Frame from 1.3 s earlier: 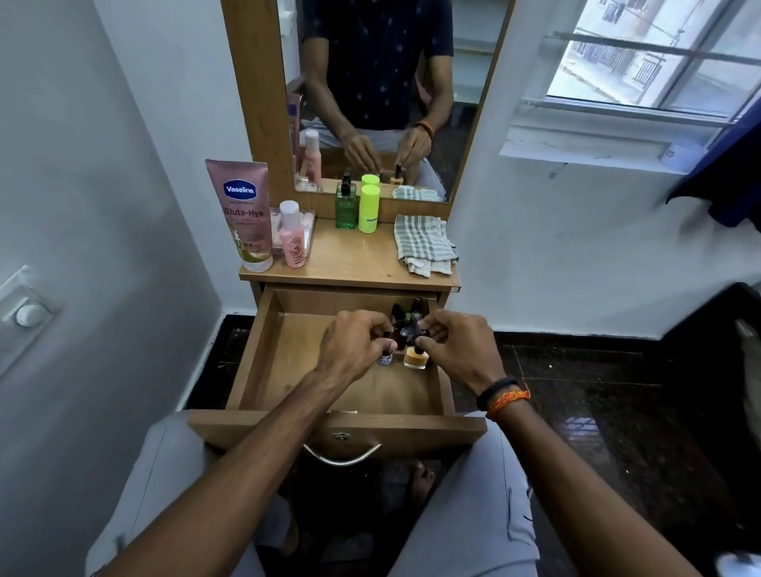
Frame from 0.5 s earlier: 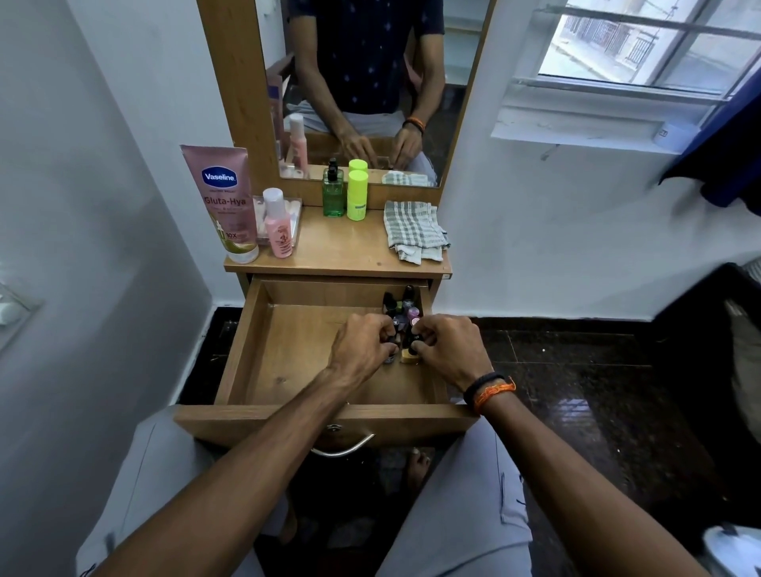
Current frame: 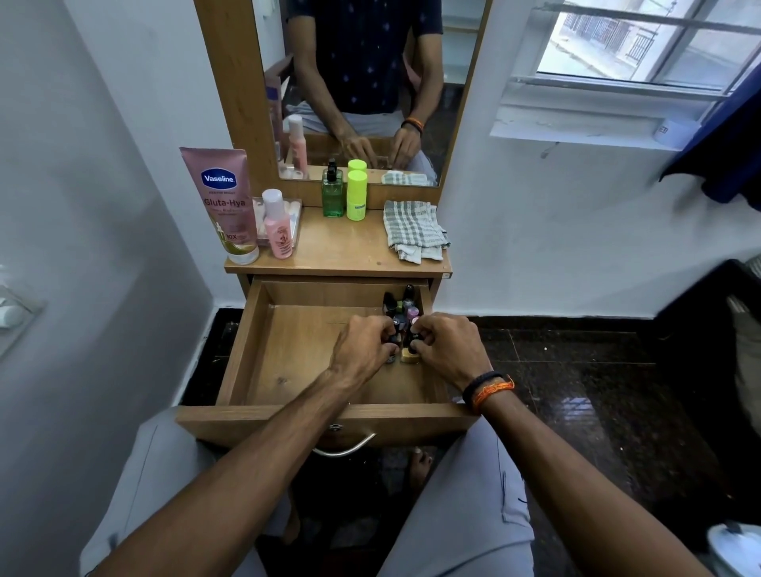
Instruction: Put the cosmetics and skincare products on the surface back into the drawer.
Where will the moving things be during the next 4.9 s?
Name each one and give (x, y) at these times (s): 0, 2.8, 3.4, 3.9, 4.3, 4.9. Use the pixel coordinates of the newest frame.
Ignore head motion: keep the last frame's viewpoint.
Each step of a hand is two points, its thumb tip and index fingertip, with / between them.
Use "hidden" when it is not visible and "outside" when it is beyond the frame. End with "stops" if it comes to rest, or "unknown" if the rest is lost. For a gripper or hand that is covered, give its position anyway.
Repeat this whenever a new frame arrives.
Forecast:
green glass bottle with black cap: (333, 195) (339, 199) (348, 236) (348, 300) (357, 347) (385, 370)
neon yellow-green bottle: (357, 195) (359, 198) (378, 217) (378, 279) (388, 329) (417, 362)
left hand: (401, 345)/(397, 331) (335, 192)/(334, 180) (349, 218)/(345, 206) (354, 284)/(345, 261) (363, 333)/(359, 303) (394, 362)/(388, 329)
right hand: (414, 336)/(414, 328) (352, 199)/(366, 169) (372, 213)/(386, 192) (374, 275)/(388, 251) (384, 329)/(392, 301) (412, 361)/(419, 333)

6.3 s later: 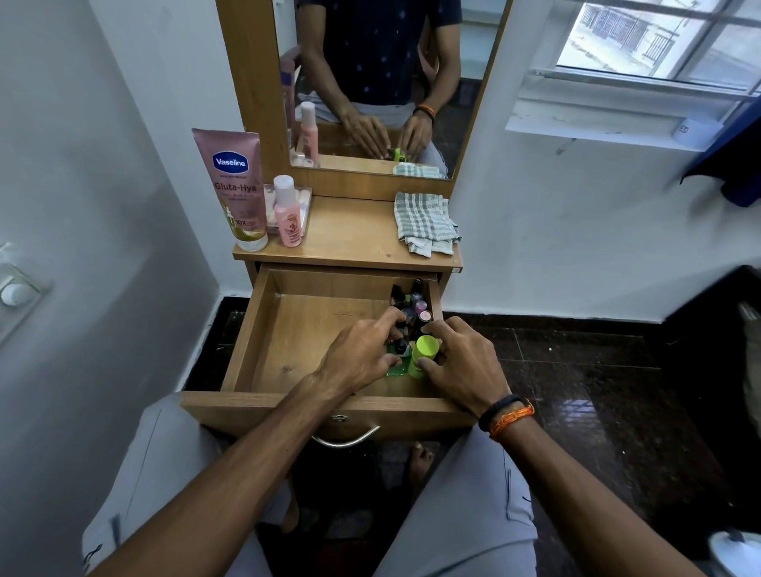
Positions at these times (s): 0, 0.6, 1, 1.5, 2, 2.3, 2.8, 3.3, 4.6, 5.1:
small pink bottle with white cap: (287, 213) (287, 213) (287, 213) (285, 211) (291, 211) (334, 244) (367, 301) (363, 325) (374, 334) (374, 334)
left hand: (403, 360)/(404, 316) (357, 302)/(356, 282) (299, 263)/(288, 245) (278, 256)/(271, 238) (278, 260)/(270, 241) (322, 268)/(297, 238) (361, 310)/(357, 291) (344, 328)/(353, 314) (362, 328)/(363, 310) (353, 308)/(349, 293)
right hand: (417, 358)/(425, 327) (394, 308)/(398, 293) (325, 243)/(330, 221) (280, 214)/(298, 187) (281, 200)/(299, 198) (326, 229)/(346, 228) (361, 277)/(378, 290) (356, 297)/(372, 303) (382, 288)/(387, 288) (381, 264)/(380, 272)

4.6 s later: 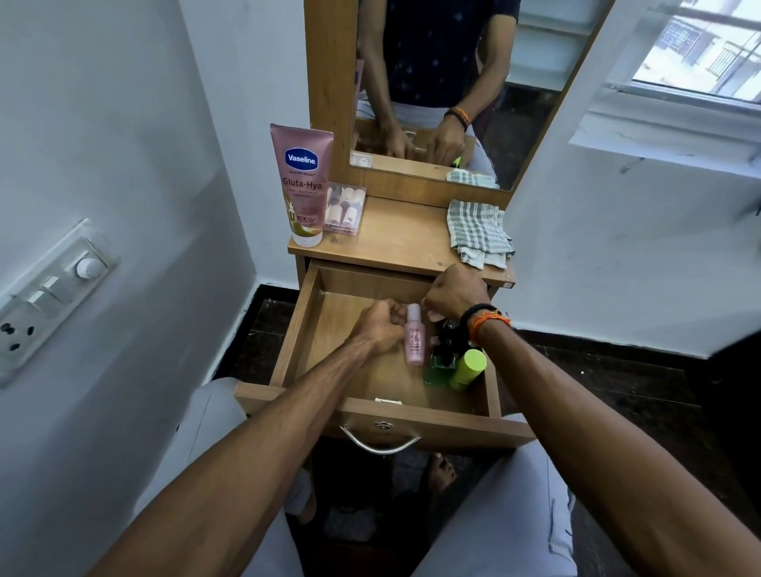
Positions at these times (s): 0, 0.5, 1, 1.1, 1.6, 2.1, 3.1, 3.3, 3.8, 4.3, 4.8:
pink Vaseline lotion tube: (303, 184) (303, 184) (303, 184) (303, 183) (311, 192) (358, 257) (366, 366) (364, 376) stops
left hand: (407, 335)/(408, 316) (400, 314)/(398, 298) (316, 208)/(289, 198) (308, 197)/(279, 181) (302, 179)/(285, 162) (350, 250)/(343, 238) (356, 381)/(372, 348) (361, 387)/(373, 353) (360, 390)/(372, 347) (356, 354)/(365, 314) (337, 255)/(336, 238)
right hand: (430, 296)/(435, 297) (435, 272)/(432, 281) (350, 192)/(356, 185) (335, 181)/(351, 165) (325, 155)/(330, 167) (381, 214)/(382, 218) (399, 330)/(411, 317) (397, 324)/(405, 314) (398, 322)/(404, 318) (402, 308)/(401, 311) (385, 257)/(379, 255)

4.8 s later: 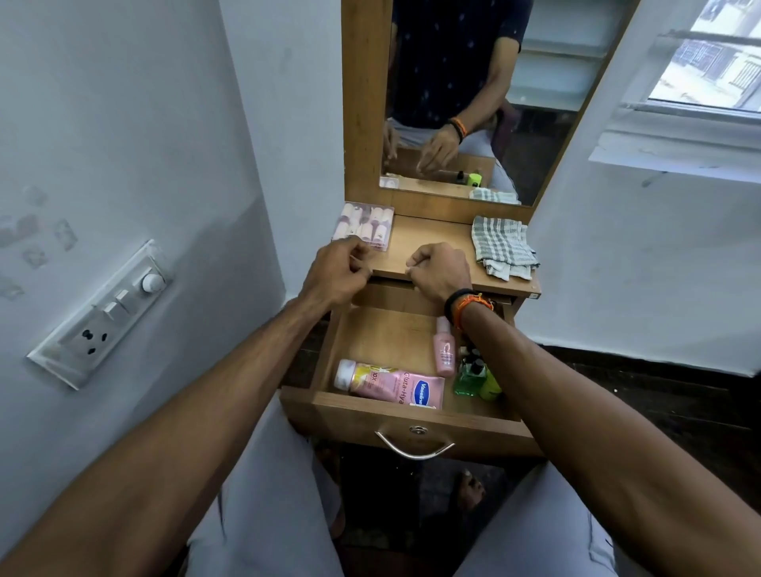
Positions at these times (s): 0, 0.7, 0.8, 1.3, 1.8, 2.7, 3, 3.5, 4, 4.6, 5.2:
clear plastic box of pink cosmetics: (364, 225) (361, 223) (363, 228) (373, 251) (376, 297) (393, 329) (390, 331) (385, 332) stops
left hand: (369, 268)/(369, 253) (347, 220)/(341, 220) (342, 225)/(338, 227) (353, 248)/(342, 251) (343, 308)/(343, 295) (377, 325)/(379, 325) (385, 329)/(385, 330) (382, 333)/(382, 334) (380, 344)/(385, 335) (382, 345)/(379, 322) (385, 361)/(377, 340)
right hand: (414, 269)/(409, 268) (385, 235)/(390, 239) (386, 237)/(394, 240) (399, 261)/(406, 261) (408, 310)/(408, 307) (416, 340)/(411, 338) (404, 342)/(411, 334) (405, 338)/(412, 338) (407, 339)/(411, 344) (424, 337)/(420, 333) (443, 383)/(442, 360)

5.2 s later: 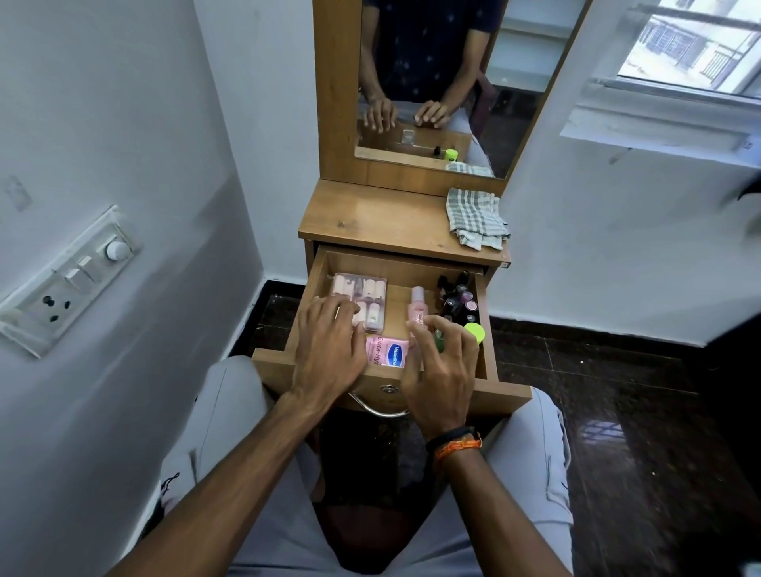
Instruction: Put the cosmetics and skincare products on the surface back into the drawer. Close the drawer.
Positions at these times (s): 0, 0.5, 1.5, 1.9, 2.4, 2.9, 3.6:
wooden drawer with metal handle: (392, 333) (392, 333) (397, 296) (397, 284) (394, 272) (393, 267) (396, 264)
left hand: (359, 325)/(352, 306) (353, 332)/(351, 312) (388, 284)/(382, 232) (374, 271)/(369, 228) (372, 260)/(367, 219) (371, 252)/(372, 222) (365, 254)/(373, 223)
right hand: (416, 346)/(415, 324) (407, 345)/(412, 318) (395, 291)/(411, 250) (394, 276)/(415, 235) (397, 261)/(416, 233) (404, 258)/(417, 232) (410, 260)/(416, 232)

